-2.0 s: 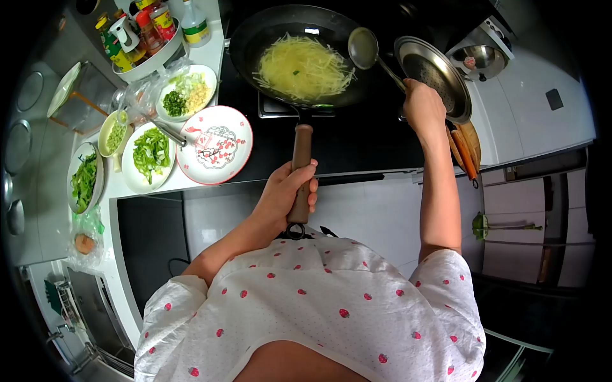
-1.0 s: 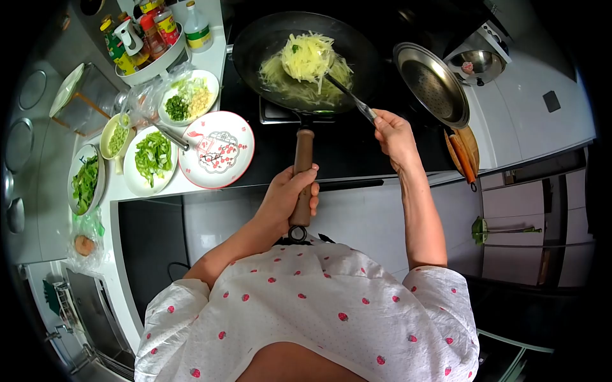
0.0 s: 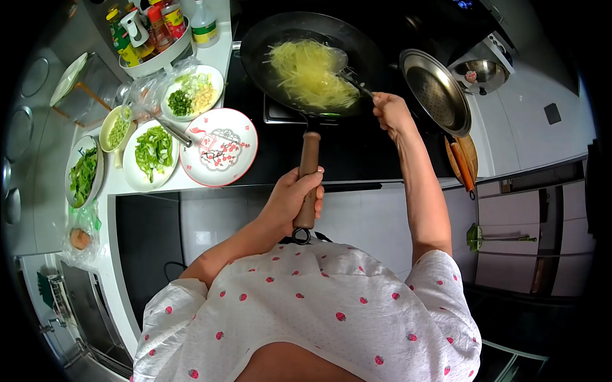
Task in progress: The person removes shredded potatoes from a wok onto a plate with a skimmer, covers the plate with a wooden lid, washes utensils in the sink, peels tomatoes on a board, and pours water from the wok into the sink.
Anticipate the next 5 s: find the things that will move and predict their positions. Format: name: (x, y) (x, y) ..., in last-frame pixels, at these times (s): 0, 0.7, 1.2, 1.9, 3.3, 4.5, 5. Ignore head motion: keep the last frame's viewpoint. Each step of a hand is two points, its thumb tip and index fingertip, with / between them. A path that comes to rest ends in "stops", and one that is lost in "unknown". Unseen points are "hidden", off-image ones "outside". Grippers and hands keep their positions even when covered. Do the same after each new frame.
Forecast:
long-handled metal skimmer: (342, 71) (344, 44) (312, 58) (329, 79) stops
left hand: (322, 172)/(323, 173) (320, 173)/(323, 172) (320, 173)/(324, 172) (314, 181)/(322, 179) (306, 177)/(320, 176) (277, 192)/(297, 198) (257, 208)/(276, 208)
right hand: (375, 98)/(368, 99) (391, 98)/(383, 83) (348, 92)/(347, 82) (364, 132)/(365, 119) (319, 183)/(310, 184) (308, 184)/(311, 185) (312, 182)/(317, 181)

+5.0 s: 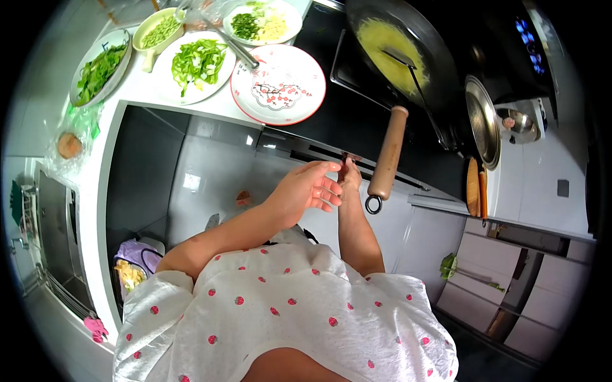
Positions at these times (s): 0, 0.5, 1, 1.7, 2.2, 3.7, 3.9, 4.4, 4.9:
long-handled metal skimmer: (412, 72) (412, 72) (412, 72) (412, 72) (410, 70) (426, 90) (412, 85) (402, 59) (421, 51)
red-rimmed white floral plate: (277, 85) (277, 85) (277, 85) (277, 85) (284, 90) (313, 54) (312, 49) (323, 35) (330, 31)
left hand: (326, 163)/(338, 170) (309, 164)/(322, 169) (291, 170)/(305, 173) (255, 115)/(253, 118) (268, 119)/(266, 116) (284, 88)/(274, 74) (284, 78)/(272, 66) (293, 59)/(287, 47) (297, 53)/(293, 35)
right hand: (347, 158)/(351, 159) (361, 163)/(345, 156) (357, 157)/(348, 153) (425, 179)/(424, 175) (439, 130)/(441, 122) (467, 115)/(461, 109) (443, 108)/(440, 103) (445, 103)/(441, 97) (462, 113)/(457, 107)

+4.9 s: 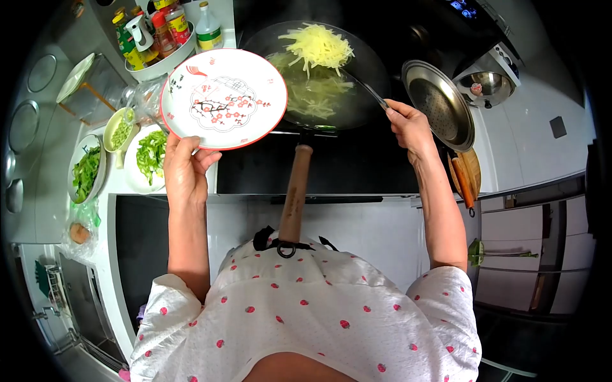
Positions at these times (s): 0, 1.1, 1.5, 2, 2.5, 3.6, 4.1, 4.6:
long-handled metal skimmer: (337, 65) (344, 51) (344, 52) (343, 51) (346, 54) (345, 55) (292, 74) (292, 46)
red-rimmed white floral plate: (224, 99) (227, 99) (227, 97) (230, 95) (233, 93) (239, 95) stops
left hand: (193, 138)/(193, 121) (196, 135)/(197, 118) (194, 135)/(196, 117) (198, 132)/(196, 113) (202, 130)/(199, 111) (209, 130)/(203, 112) (210, 127)/(206, 108) (213, 130)/(208, 107)
right hand: (387, 110)/(383, 106) (390, 105)/(386, 99) (388, 106)/(384, 100) (389, 106)/(384, 99) (392, 107)/(387, 101) (397, 116)/(393, 107) (360, 132)/(359, 115) (382, 117)/(378, 95)

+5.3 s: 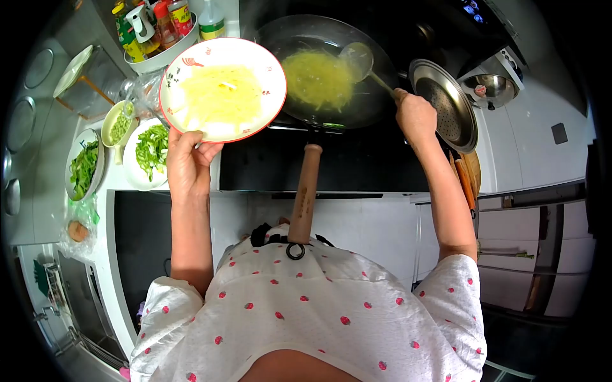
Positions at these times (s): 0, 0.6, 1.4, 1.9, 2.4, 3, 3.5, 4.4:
long-handled metal skimmer: (364, 68) (312, 81) (337, 67) (350, 59) (349, 58) (349, 61) (326, 57) (326, 22)
red-rimmed white floral plate: (223, 90) (207, 93) (221, 99) (229, 102) (232, 102) (235, 99) (237, 97) (241, 90)
left hand: (199, 132)/(193, 110) (186, 135)/(178, 115) (195, 142)/(190, 118) (201, 146)/(196, 119) (205, 147)/(200, 120) (209, 141)/(204, 117) (215, 138)/(208, 112) (216, 131)/(208, 105)
right hand: (405, 102)/(401, 97) (354, 107)/(351, 103) (380, 120)/(377, 111) (392, 119)/(388, 110) (392, 120)/(388, 112) (394, 123)/(390, 113) (392, 121)/(389, 109) (413, 106)/(413, 84)

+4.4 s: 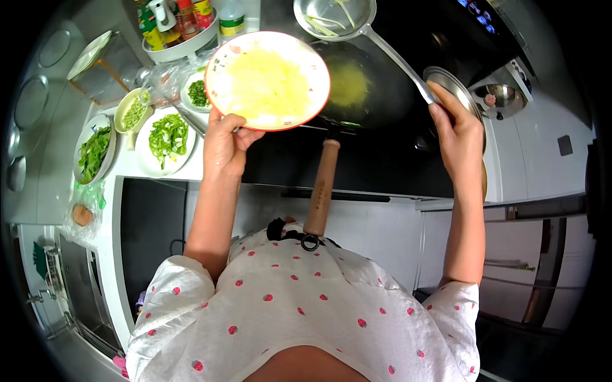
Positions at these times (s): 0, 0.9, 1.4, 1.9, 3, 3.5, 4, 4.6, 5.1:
long-handled metal skimmer: (356, 23) (350, 90) (348, 68) (359, 61) (362, 61) (348, 46) (368, 59) (358, 54) (309, 38)
red-rimmed white floral plate: (268, 81) (244, 87) (237, 88) (250, 86) (253, 87) (254, 83) (246, 83) (252, 81) (255, 79)
left hand: (242, 118)/(233, 93) (220, 124)/(212, 103) (213, 127)/(205, 105) (224, 126)/(217, 102) (228, 127)/(223, 102) (230, 121)/(221, 96) (222, 121)/(214, 97) (229, 119)/(220, 94) (233, 116)/(226, 90)
right hand: (432, 107)/(432, 86) (378, 114)/(378, 109) (391, 118)/(386, 111) (398, 120)/(393, 111) (407, 124)/(403, 114) (419, 112)/(413, 103) (417, 119)/(412, 111) (412, 122)/(409, 110) (401, 113)/(398, 90)

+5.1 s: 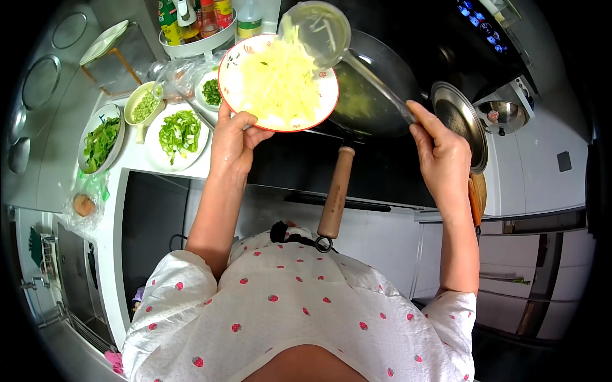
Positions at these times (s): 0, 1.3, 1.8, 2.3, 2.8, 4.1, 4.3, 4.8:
long-handled metal skimmer: (337, 49) (357, 107) (395, 82) (379, 91) (370, 77) (389, 66) (387, 73) (387, 66)
red-rimmed white floral plate: (278, 83) (258, 85) (256, 85) (254, 84) (251, 85) (259, 83) (267, 86) (278, 89)
left hand: (254, 116)/(247, 91) (231, 121)/(224, 97) (230, 123)/(221, 98) (231, 122)/(220, 97) (228, 124)/(219, 99) (232, 120)/(224, 96) (238, 122)/(232, 98) (246, 125)/(242, 102)
right hand: (415, 126)/(415, 105) (398, 141)/(396, 135) (426, 124)/(426, 116) (410, 120)/(410, 114) (406, 119)/(403, 115) (427, 126)/(423, 119) (423, 126)/(419, 120) (420, 130)/(417, 122)

